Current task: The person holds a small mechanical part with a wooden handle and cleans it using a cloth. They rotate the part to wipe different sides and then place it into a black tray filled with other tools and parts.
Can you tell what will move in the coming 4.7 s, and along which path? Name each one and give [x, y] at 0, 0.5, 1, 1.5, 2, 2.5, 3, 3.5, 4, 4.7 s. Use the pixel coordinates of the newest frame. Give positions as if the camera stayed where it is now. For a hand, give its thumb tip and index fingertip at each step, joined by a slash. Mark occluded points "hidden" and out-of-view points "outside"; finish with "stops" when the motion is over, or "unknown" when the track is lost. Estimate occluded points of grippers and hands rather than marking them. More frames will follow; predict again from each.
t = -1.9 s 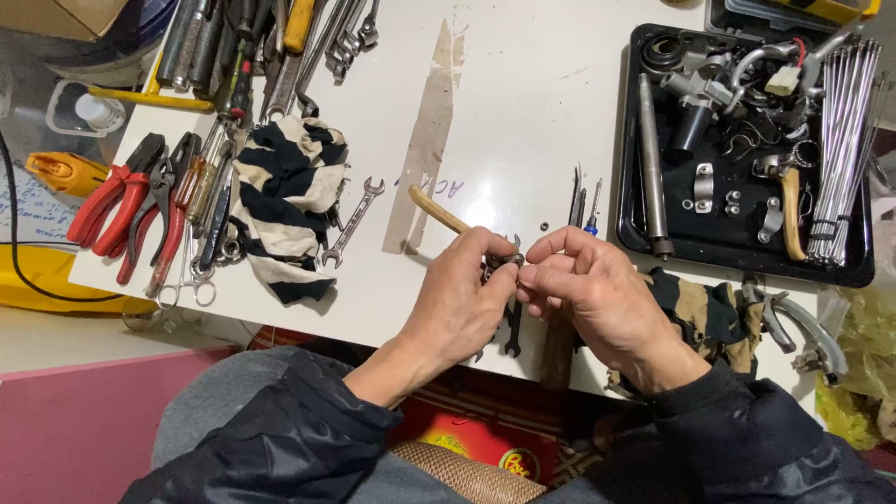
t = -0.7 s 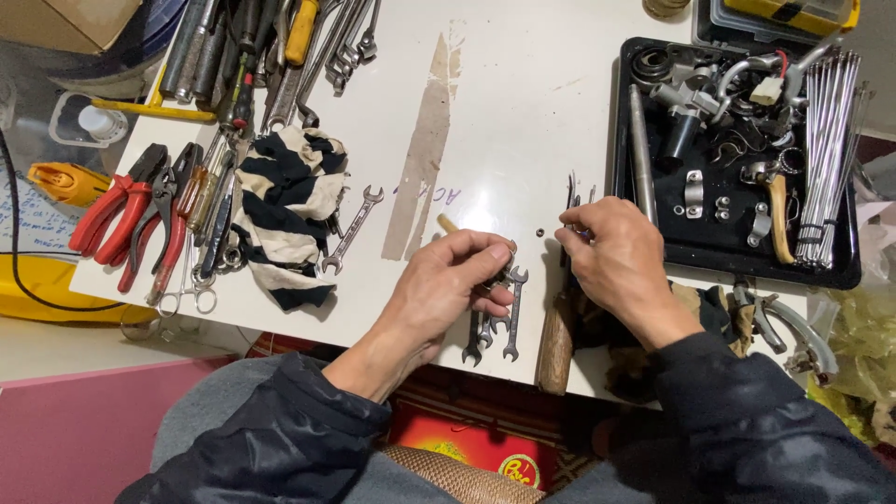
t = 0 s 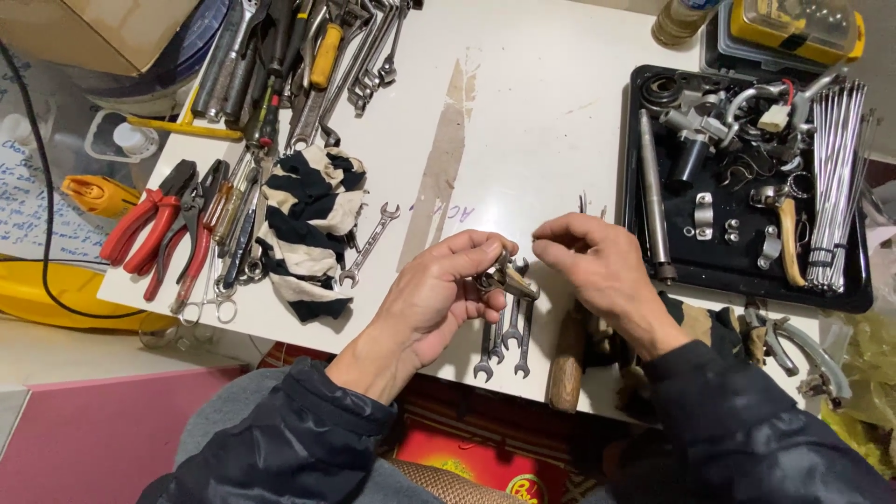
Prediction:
metal brake lever with tan wooden handle: [507, 276] [531, 259] [542, 255] [543, 271] [544, 275] [547, 272] [549, 276] [552, 276] [555, 275] [421, 191]
left hand: [499, 244]/[510, 249] [523, 247]/[537, 251] [531, 252]/[547, 255] [534, 260]/[554, 260] [539, 259]/[557, 259] [541, 264]/[558, 261] [542, 262]/[562, 262] [544, 265]/[561, 265] [545, 265]/[564, 262] [403, 166]/[416, 157]
right hand: [537, 244]/[536, 236] [551, 270]/[544, 246] [553, 284]/[552, 259] [560, 288]/[564, 273] [565, 288]/[564, 272] [565, 286]/[570, 278] [572, 285]/[569, 272] [582, 285]/[560, 271] [587, 280]/[569, 277] [563, 280]/[560, 275]

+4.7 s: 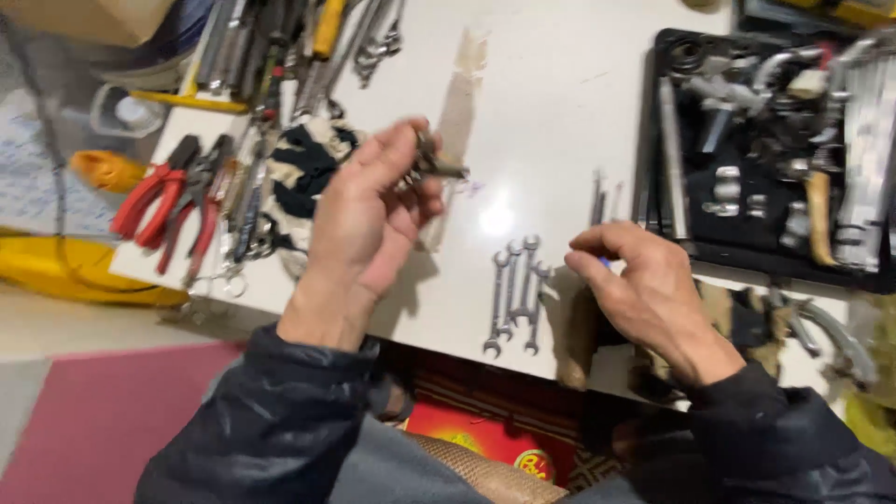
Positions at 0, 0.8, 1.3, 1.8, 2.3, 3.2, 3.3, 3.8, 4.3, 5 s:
metal brake lever with tan wooden handle: [427, 162] [282, 166] [316, 174] [369, 171] [540, 245] [589, 238] [588, 238] [590, 240] [593, 244] [593, 248]
small dark nut: hidden [375, 145] [401, 148] [438, 153] [582, 226] hidden hidden hidden hidden hidden
left hand: [408, 136]/[422, 127] [241, 134]/[272, 131] [288, 141]/[314, 140] [341, 137]/[366, 135] [534, 209]/[557, 214] [586, 211]/[607, 219] [588, 213]/[609, 220] [587, 212]/[611, 220] [592, 216]/[614, 223] [596, 219]/[615, 225]
right hand: [575, 256]/[572, 252] [407, 156]/[410, 157] [388, 150]/[393, 147] [453, 161]/[448, 149] [591, 240]/[577, 214] [607, 248]/[606, 228] [610, 250]/[607, 230] [614, 252]/[613, 232] [626, 250]/[613, 229] [618, 254]/[616, 236]

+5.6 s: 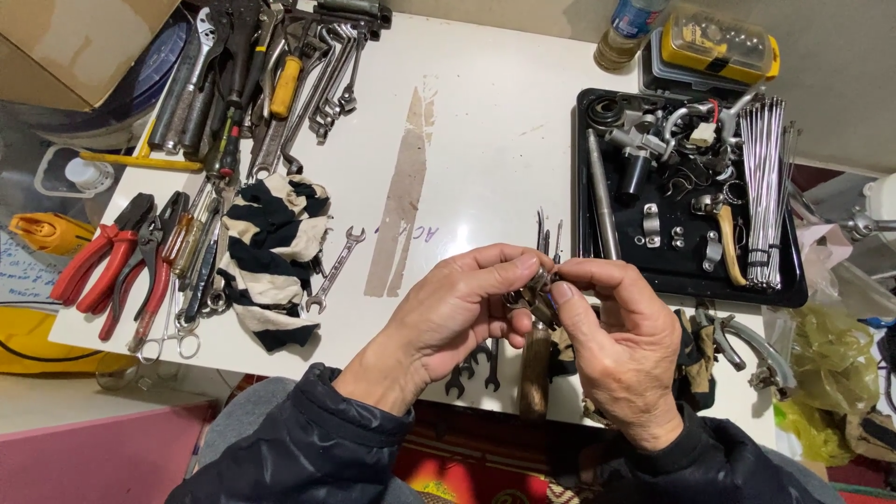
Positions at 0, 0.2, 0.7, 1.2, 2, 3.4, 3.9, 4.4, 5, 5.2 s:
right hand: [561, 288]/[565, 269] [560, 286]/[563, 273] [564, 286]/[558, 264] [563, 284]/[558, 267] [564, 295]/[563, 276] [566, 289]/[563, 273] [580, 287]/[554, 281] [568, 288]/[557, 279] [570, 280]/[553, 261] [566, 284]/[548, 283]

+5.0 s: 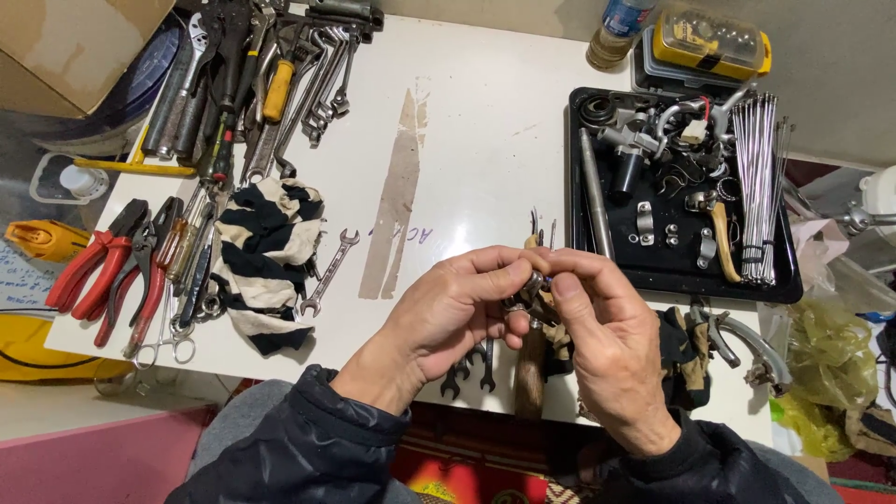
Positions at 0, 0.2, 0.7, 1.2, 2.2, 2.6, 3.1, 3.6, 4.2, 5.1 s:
metal brake lever with tan wooden handle: [533, 284] [532, 284] [534, 285] [535, 285] [535, 286] [535, 284] [536, 284] [538, 288] [518, 266] [512, 240]
right hand: [559, 279]/[543, 261] [555, 284]/[538, 282] [546, 296]/[549, 272] [555, 286]/[537, 287] [548, 296]/[547, 268] [555, 290]/[544, 285] [550, 295]/[544, 289] [565, 277]/[534, 272] [550, 288]/[540, 271] [562, 286]/[560, 278]

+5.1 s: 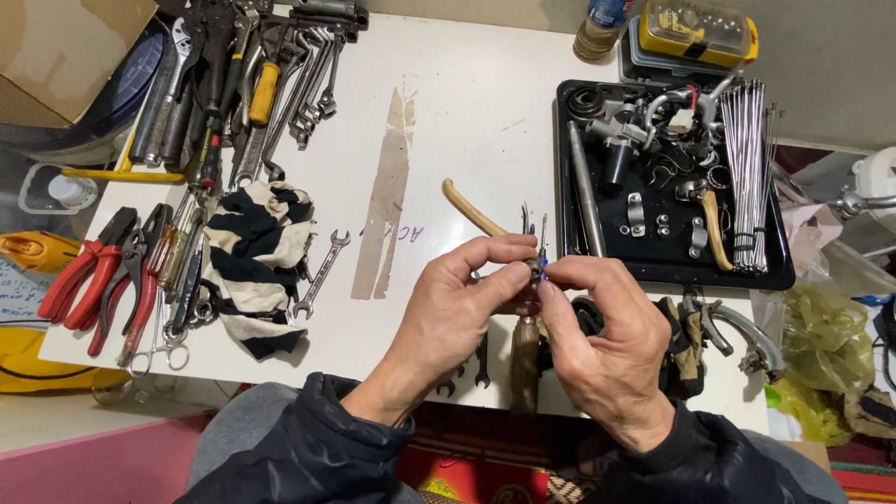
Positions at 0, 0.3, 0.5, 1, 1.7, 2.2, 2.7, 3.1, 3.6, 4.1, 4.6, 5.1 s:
metal brake lever with tan wooden handle: [500, 235] [496, 233] [495, 232] [488, 228] [465, 249] [493, 280] [493, 273] [484, 268] [481, 264] [478, 250] [500, 266] [549, 307]
black and tan cloth: [678, 347] [678, 347] [678, 347] [678, 347] [678, 347] [678, 347] [678, 347] [678, 347] [678, 347] [678, 347] [596, 348] [609, 331]
left hand: [526, 269]/[534, 262] [521, 269]/[531, 259] [520, 271]/[534, 253] [517, 270]/[529, 255] [518, 265]/[534, 264] [509, 263]/[526, 249] [508, 260]/[520, 245] [511, 260]/[520, 245] [513, 260]/[521, 247] [527, 280]/[515, 243] [492, 232]/[491, 217] [555, 266]/[550, 283]
right hand: [550, 280]/[548, 272] [531, 282]/[541, 281] [539, 279]/[545, 279] [530, 282]/[547, 278] [536, 282]/[538, 297] [526, 289]/[540, 282] [525, 289]/[538, 281] [532, 288]/[537, 283] [525, 290]/[536, 286] [546, 277]/[534, 288] [616, 339]/[619, 330] [657, 310]/[650, 285]

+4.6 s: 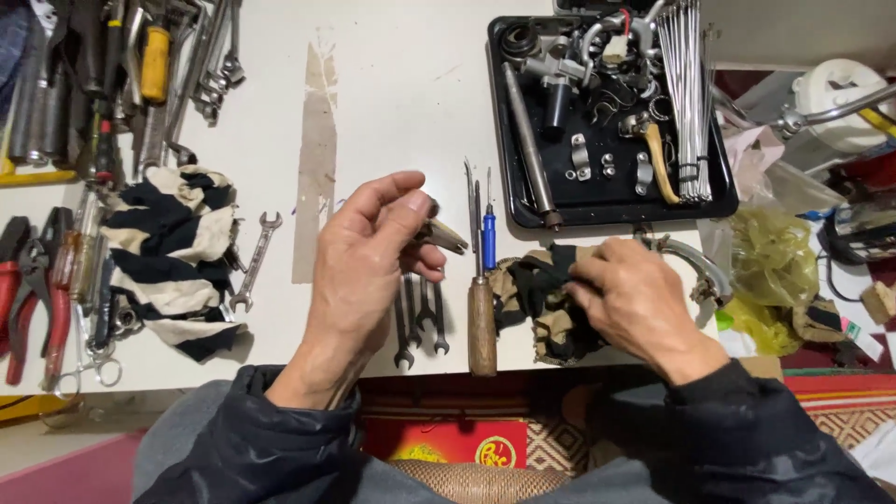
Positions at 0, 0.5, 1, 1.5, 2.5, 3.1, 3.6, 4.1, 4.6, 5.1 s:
metal brake lever with tan wooden handle: [434, 232] [492, 269] [520, 305] [512, 306] [509, 298] [507, 296] [508, 297] [506, 295] [505, 295] [512, 291]
black and tan cloth: [553, 301] [556, 285] [548, 324] [543, 330] [543, 333] [531, 327] [532, 308] [524, 307] [528, 308] [546, 304]
left hand: [417, 196]/[420, 179] [493, 225]/[490, 243] [522, 258]/[521, 273] [520, 260]/[520, 274] [515, 245]/[515, 265] stops
right hand: [573, 289]/[575, 280] [603, 257]/[595, 231] [536, 265]/[545, 263] [536, 277]/[548, 270] [541, 277]/[538, 265] [530, 270]/[531, 258] [544, 277]/[538, 266] [544, 282]/[532, 258] [546, 285]/[531, 259] [560, 260]/[553, 241]

